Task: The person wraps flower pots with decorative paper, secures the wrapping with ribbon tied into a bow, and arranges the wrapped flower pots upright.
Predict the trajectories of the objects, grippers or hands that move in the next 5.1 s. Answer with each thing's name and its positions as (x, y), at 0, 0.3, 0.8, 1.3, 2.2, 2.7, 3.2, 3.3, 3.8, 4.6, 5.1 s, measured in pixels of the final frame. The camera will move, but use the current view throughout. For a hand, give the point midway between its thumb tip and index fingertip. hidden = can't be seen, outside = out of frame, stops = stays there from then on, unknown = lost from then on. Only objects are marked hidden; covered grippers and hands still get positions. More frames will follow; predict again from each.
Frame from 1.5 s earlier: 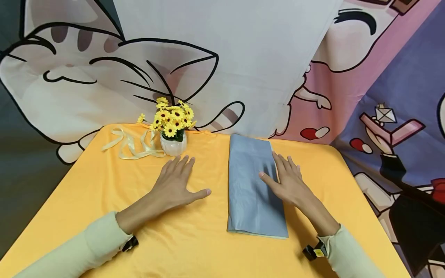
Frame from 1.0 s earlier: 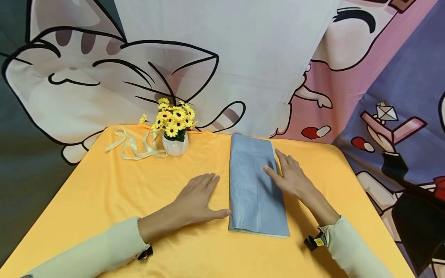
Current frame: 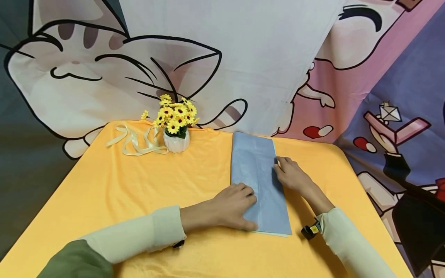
blue wrapping paper: (258, 183) (257, 183) (257, 182) (257, 181) (257, 181) (256, 181) (255, 180) (252, 180) (242, 183) (237, 180) (233, 179)
left hand: (254, 216) (254, 221) (255, 217) (249, 206) (241, 207) (241, 205) (226, 201) (221, 196) (214, 193) (199, 211) (191, 194)
right hand: (276, 161) (276, 162) (279, 161) (281, 160) (267, 165) unknown

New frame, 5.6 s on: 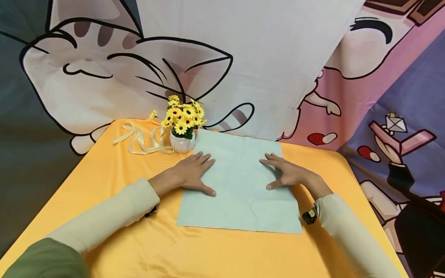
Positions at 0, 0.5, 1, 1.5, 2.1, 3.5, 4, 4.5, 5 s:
right hand: (263, 174) (266, 174) (265, 200) (269, 214) (270, 216) stops

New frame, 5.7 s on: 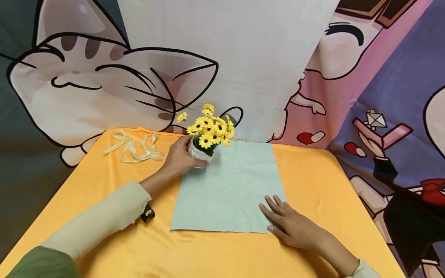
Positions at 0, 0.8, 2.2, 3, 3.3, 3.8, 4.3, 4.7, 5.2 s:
white pot of yellow flowers: (206, 143) (239, 151) (275, 169) (277, 171) (277, 170) (276, 171) stops
left hand: (201, 150) (229, 156) (263, 169) (267, 170) (267, 169) (268, 170) (260, 158) (207, 164) (185, 164)
right hand: (263, 217) (263, 217) (262, 218) (262, 218) (262, 217) (262, 217) (262, 216) (262, 215) (262, 177)

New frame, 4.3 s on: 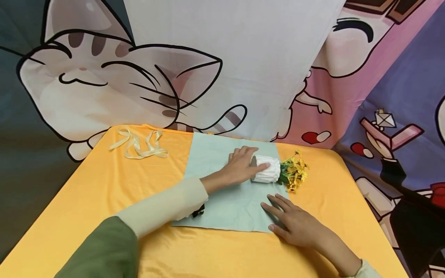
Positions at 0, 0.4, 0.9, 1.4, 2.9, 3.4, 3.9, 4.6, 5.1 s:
blue wrapping paper: (232, 190) (232, 190) (232, 190) (234, 184) hidden hidden (253, 180) hidden hidden
white pot of yellow flowers: (279, 171) (279, 171) (279, 171) (266, 168) (268, 169) (268, 169) (267, 169) (268, 169) (273, 168)
left hand: (263, 157) (210, 162) (188, 161) (188, 162) unknown
right hand: (264, 216) (264, 214) (265, 176) (263, 167) (264, 167) stops

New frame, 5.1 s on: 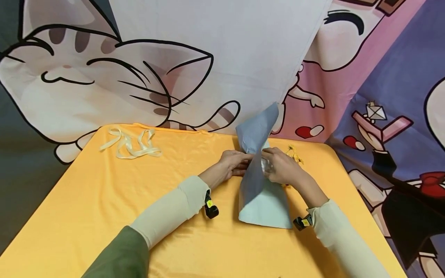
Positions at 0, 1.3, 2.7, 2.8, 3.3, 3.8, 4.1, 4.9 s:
blue wrapping paper: hidden (267, 170) (276, 170) (276, 169) (278, 171) (276, 167) (271, 159) (258, 158)
white pot of yellow flowers: (267, 164) hidden (298, 159) (298, 159) (295, 157) (288, 150) (272, 139) (261, 134)
right hand: (261, 162) (288, 158) (253, 178) (249, 181) (252, 184) (255, 179) (261, 174) (262, 162)

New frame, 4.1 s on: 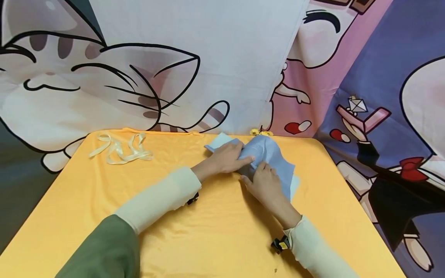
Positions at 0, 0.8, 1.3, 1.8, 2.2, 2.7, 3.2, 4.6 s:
blue wrapping paper: (261, 156) (249, 156) (246, 155) (217, 152) (200, 153) (199, 154) (198, 157) (197, 161)
white pot of yellow flowers: (261, 136) (251, 132) (245, 131) (215, 127) (196, 128) stops
left hand: (248, 154) (243, 157) (238, 157) (210, 156) (193, 157) stops
right hand: (252, 171) (253, 159) (250, 159) (222, 156) (206, 156) (205, 158) (201, 146) (192, 146)

